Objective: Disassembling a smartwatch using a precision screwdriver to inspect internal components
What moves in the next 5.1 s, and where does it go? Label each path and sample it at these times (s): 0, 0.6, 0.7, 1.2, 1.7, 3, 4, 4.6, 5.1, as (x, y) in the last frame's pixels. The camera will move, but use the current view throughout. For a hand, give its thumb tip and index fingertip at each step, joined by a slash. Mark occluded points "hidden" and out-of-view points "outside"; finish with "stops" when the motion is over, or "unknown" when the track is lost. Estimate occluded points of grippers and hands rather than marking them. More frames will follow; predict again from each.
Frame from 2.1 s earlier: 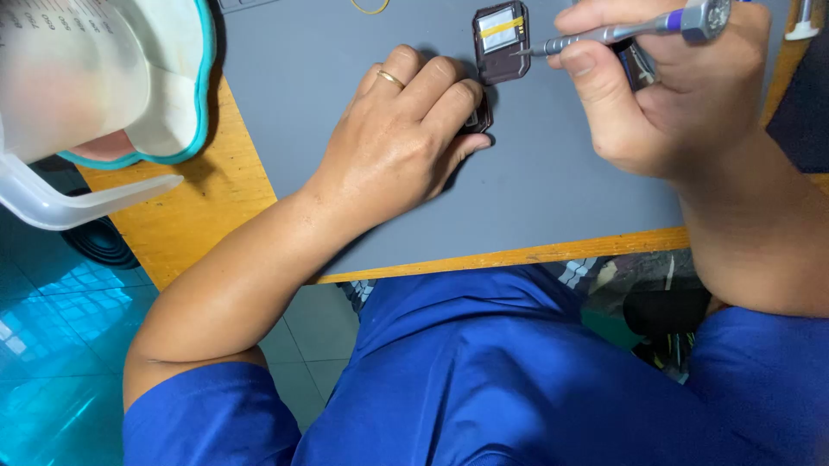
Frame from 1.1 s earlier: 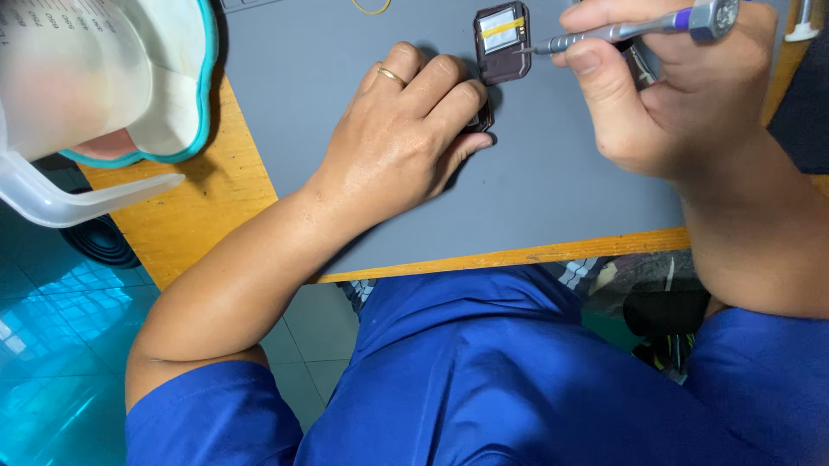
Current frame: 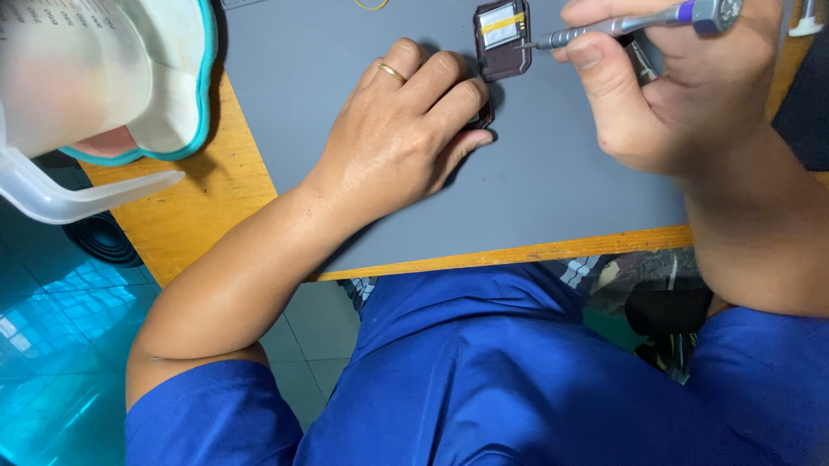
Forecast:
silver precision screwdriver with purple band: (628, 25) (631, 24) (632, 24) (634, 21) (651, 26) (633, 43) (659, 30) stops
opened smartwatch body with circuit board: (479, 115) (479, 113) (480, 113) (481, 114) (486, 119) (460, 114) (464, 133) (456, 123) (457, 125)
left hand: (498, 127)/(472, 96) (499, 131)/(471, 97) (498, 128)/(470, 93) (501, 129)/(471, 97) (499, 148)/(471, 113) (478, 142)/(447, 84) (476, 133)/(461, 91) (477, 121)/(446, 77) (473, 117)/(446, 79)
right hand: (586, 29)/(568, 44) (589, 29)/(573, 39) (588, 28)/(571, 38) (592, 26)/(573, 36) (605, 34)/(589, 30) (630, 65)/(686, 86) (494, 102)/(488, 92) (484, 107)/(493, 73) (488, 97)/(486, 77)

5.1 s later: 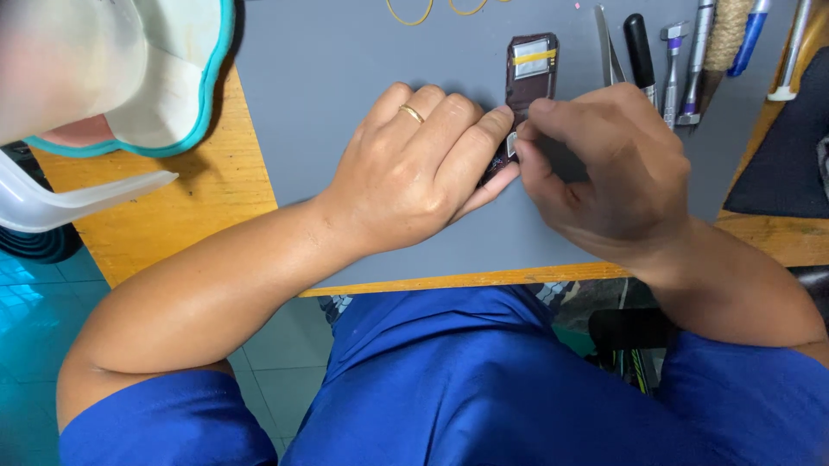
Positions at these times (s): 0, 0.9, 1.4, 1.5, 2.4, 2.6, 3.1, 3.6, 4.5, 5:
opened smartwatch body with circuit board: (503, 154) (510, 179) (524, 175) (522, 175) (524, 166) (524, 157) (526, 146) (538, 172) (524, 136) (522, 128)
left hand: (523, 149)/(500, 109) (529, 177)/(536, 134) (531, 174)/(551, 131) (528, 174)/(548, 132) (519, 180)/(534, 151) (519, 174)/(530, 142) (516, 157)/(546, 122) (499, 190)/(523, 155) (497, 151)/(531, 75) (500, 150)/(536, 76)
right hand: (530, 129)/(541, 111) (546, 137)/(547, 139) (554, 134)/(556, 123) (551, 136)/(555, 126) (567, 127)/(566, 161) (549, 130)/(560, 164) (555, 120)/(594, 111) (549, 133)/(560, 143) (556, 128)/(564, 121) (552, 114)/(552, 114)

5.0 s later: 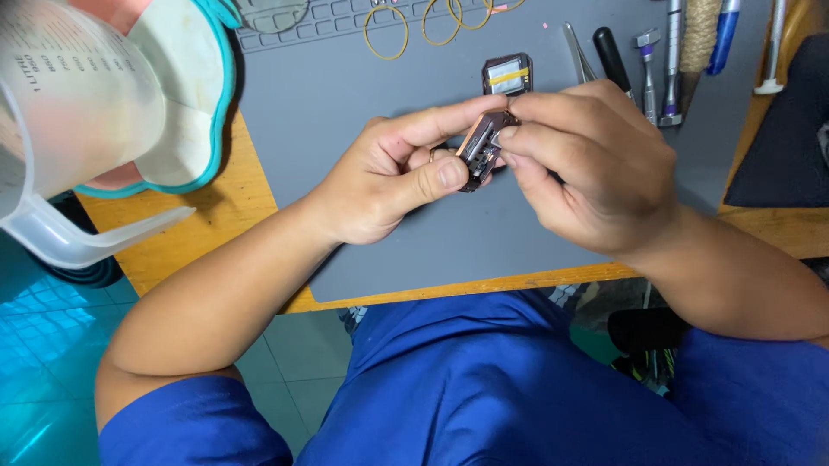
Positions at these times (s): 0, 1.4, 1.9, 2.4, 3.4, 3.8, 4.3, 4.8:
opened smartwatch body with circuit board: (483, 149) (482, 152) (485, 166) (485, 169) (486, 171) (486, 170) (482, 175) (484, 177)
left hand: (460, 172)/(494, 100) (455, 169)/(496, 107) (460, 184)/(502, 120) (463, 194)/(502, 122) (461, 187)/(506, 121) (457, 186)/(506, 119) (458, 188)/(500, 127) (456, 195)/(506, 128)
right hand: (511, 134)/(508, 135) (500, 137)/(507, 142) (497, 168)/(520, 153) (501, 167)/(508, 162) (508, 162)/(510, 166) (506, 167)/(511, 159) (501, 170)/(503, 168) (504, 185)/(507, 172)

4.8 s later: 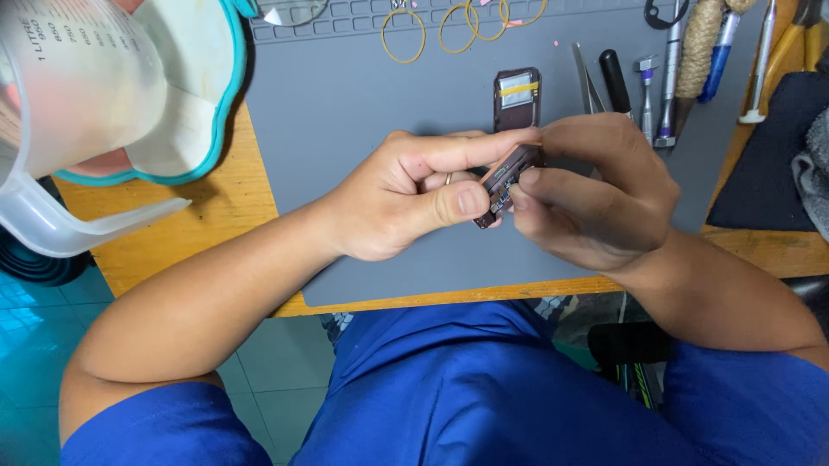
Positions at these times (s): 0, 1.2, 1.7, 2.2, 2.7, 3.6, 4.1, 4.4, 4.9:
left hand: (481, 198)/(530, 136) (473, 179)/(526, 131) (480, 192)/(526, 132) (473, 181)/(521, 130) (474, 185)/(519, 137) (476, 191)/(517, 141) (472, 178)/(517, 134) (471, 191)/(517, 145) (472, 178)/(522, 130)
right hand: (525, 191)/(529, 178) (519, 183)/(536, 169) (518, 188)/(526, 174) (514, 179)/(525, 166) (505, 188)/(514, 173) (512, 192)/(519, 180) (517, 188)/(517, 176) (518, 203)/(519, 188) (510, 184)/(529, 164)

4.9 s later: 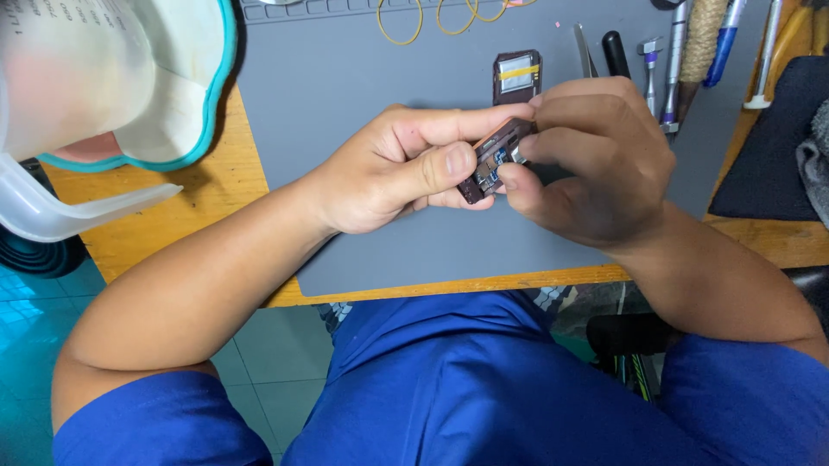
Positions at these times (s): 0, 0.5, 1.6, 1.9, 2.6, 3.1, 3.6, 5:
left hand: (469, 161)/(520, 113) (471, 173)/(515, 122) (474, 170)/(524, 121) (474, 175)/(525, 121) (473, 178)/(527, 128) (478, 157)/(523, 116) (472, 154)/(516, 125) (468, 146)/(503, 141)
right hand: (508, 168)/(528, 147) (511, 172)/(523, 157) (519, 171)/(529, 153) (518, 174)/(529, 160) (527, 174)/(540, 158) (534, 144)/(527, 136) (521, 155)/(552, 133) (500, 161)/(521, 170)

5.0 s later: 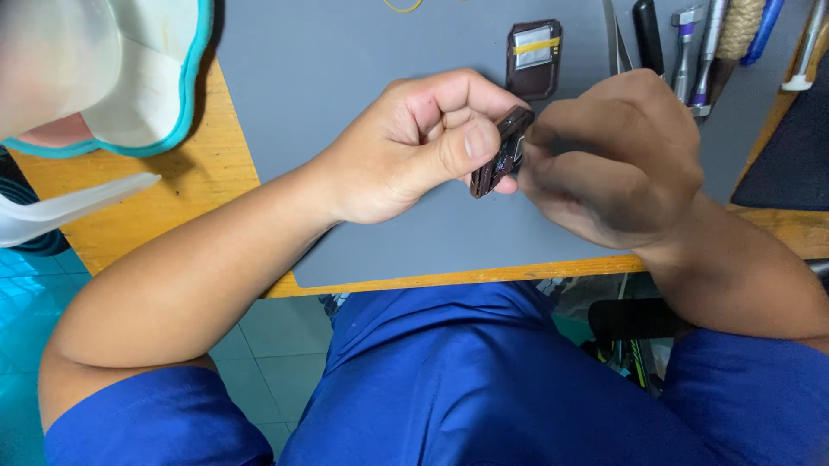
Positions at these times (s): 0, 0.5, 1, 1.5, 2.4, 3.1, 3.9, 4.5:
left hand: (487, 140)/(524, 129) (494, 149)/(525, 133) (504, 157)/(515, 135) (503, 151)/(512, 144) (496, 122)/(537, 148) (485, 110)/(542, 108) (480, 102)/(535, 100) (487, 180)/(546, 114)
right hand: (519, 152)/(544, 165) (522, 149)/(569, 153) (521, 139)/(548, 143) (526, 134)/(556, 167) (520, 142)/(545, 173) (523, 149)/(545, 152) (526, 129)/(546, 143) (540, 138)/(566, 180)

